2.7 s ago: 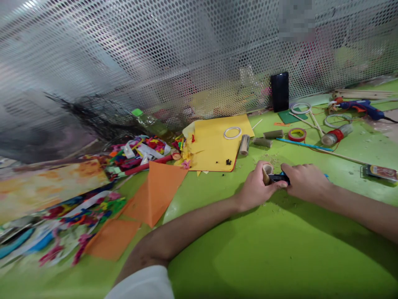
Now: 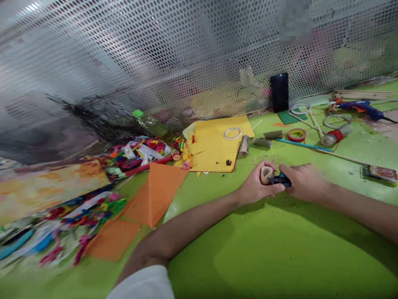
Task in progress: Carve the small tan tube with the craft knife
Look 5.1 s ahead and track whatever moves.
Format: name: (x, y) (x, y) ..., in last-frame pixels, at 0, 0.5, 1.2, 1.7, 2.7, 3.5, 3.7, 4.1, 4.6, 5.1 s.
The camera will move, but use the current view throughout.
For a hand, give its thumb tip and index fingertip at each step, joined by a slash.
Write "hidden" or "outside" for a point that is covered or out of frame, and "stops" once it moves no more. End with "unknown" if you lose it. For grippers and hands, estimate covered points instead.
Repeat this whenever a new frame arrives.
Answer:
left hand: (287, 188)/(275, 172) (286, 187)/(275, 169) (286, 183)/(272, 168) (286, 182)/(273, 164) (285, 182)/(272, 172) stops

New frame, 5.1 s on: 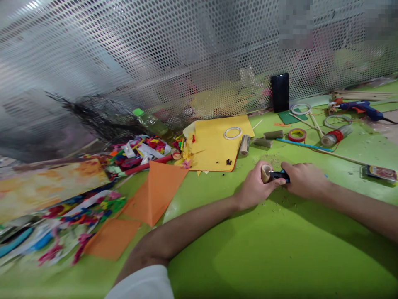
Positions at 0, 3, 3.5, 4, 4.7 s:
small tan tube: (266, 174) (227, 129) (270, 170) stops
left hand: (286, 182)/(271, 172) (248, 130)/(248, 125) (278, 182)/(278, 165) (291, 179)/(278, 166) (290, 177)/(275, 165)

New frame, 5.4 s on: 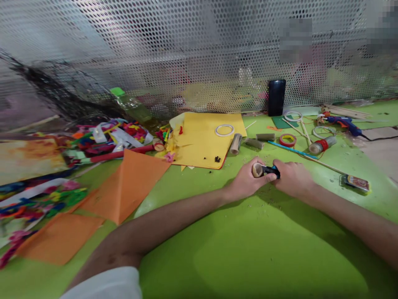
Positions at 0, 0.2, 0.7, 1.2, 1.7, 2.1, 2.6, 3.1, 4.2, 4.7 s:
left hand: (277, 179)/(262, 172) (278, 180)/(264, 169) (279, 183)/(264, 171) (277, 179)/(266, 163) (277, 178)/(266, 161) (278, 180)/(265, 164) (277, 179)/(264, 169) (277, 177)/(266, 164) (280, 183)/(264, 170) (276, 180)/(264, 170)

